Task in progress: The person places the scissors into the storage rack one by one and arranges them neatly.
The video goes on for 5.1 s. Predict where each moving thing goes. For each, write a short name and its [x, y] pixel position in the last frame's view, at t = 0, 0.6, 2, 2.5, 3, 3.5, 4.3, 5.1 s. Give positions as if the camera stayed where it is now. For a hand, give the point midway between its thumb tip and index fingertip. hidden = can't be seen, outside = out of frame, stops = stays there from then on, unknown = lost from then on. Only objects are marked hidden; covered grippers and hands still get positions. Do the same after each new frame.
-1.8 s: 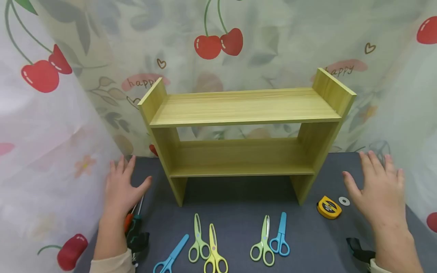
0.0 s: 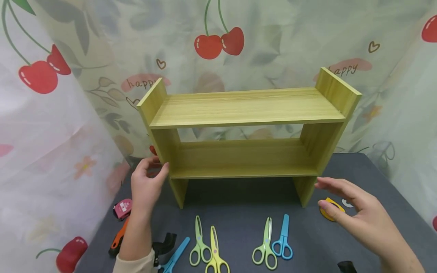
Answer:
blue scissors: [283, 238] [283, 238] [284, 238] [282, 235] [287, 233] [302, 236] [337, 228] [371, 210]
right hand: [314, 191] [291, 212] [289, 242] [289, 244] [292, 241] [306, 245] [339, 238] [378, 224]

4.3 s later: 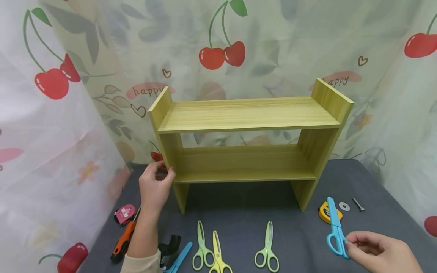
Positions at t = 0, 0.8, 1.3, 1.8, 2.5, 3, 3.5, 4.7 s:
blue scissors: [336, 228] [367, 207] [380, 179] [356, 141] [279, 92] [233, 86] [200, 97] [176, 116]
right hand: [338, 238] [373, 221] [385, 196] [366, 156] [290, 108] [245, 98] [211, 107] [188, 120]

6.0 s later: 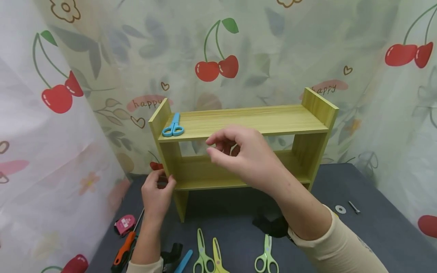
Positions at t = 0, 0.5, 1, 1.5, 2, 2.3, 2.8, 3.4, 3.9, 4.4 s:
right hand: [209, 150] [229, 178] [259, 203] [280, 217] [285, 231] [281, 234] [275, 244] [271, 254] [272, 260] unknown

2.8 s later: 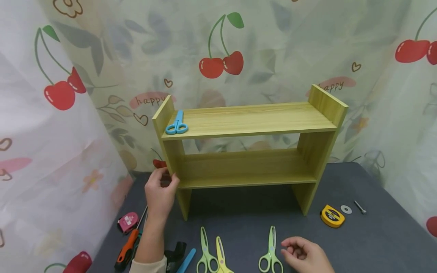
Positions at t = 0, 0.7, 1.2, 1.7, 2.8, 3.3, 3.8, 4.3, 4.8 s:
light green scissors: [271, 252] [271, 252] [271, 252] hidden [301, 238] [308, 231] [311, 215] [308, 190] [296, 172]
right hand: [279, 244] [275, 254] [276, 260] unknown

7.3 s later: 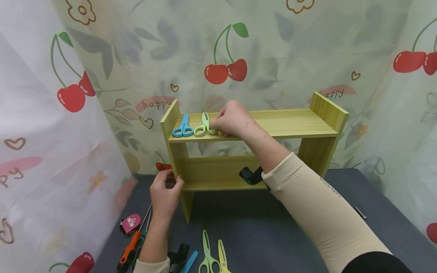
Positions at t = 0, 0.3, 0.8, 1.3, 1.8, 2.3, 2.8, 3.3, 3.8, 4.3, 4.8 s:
right hand: [218, 128] [215, 129] [219, 130] [226, 148] [238, 180] [253, 205] [253, 221] [247, 229] [237, 246] [229, 263] [232, 266]

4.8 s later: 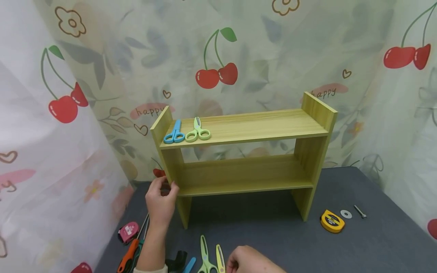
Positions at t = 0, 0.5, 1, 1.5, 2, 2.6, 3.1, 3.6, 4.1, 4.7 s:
yellow scissors: [222, 268] [221, 268] [223, 268] [230, 260] [239, 248] [253, 239] [264, 230] [273, 203] [271, 177] [253, 138]
right hand: [230, 272] [233, 271] [235, 268] [243, 261] [252, 252] [265, 245] [276, 238] [286, 214] [287, 188] [269, 151]

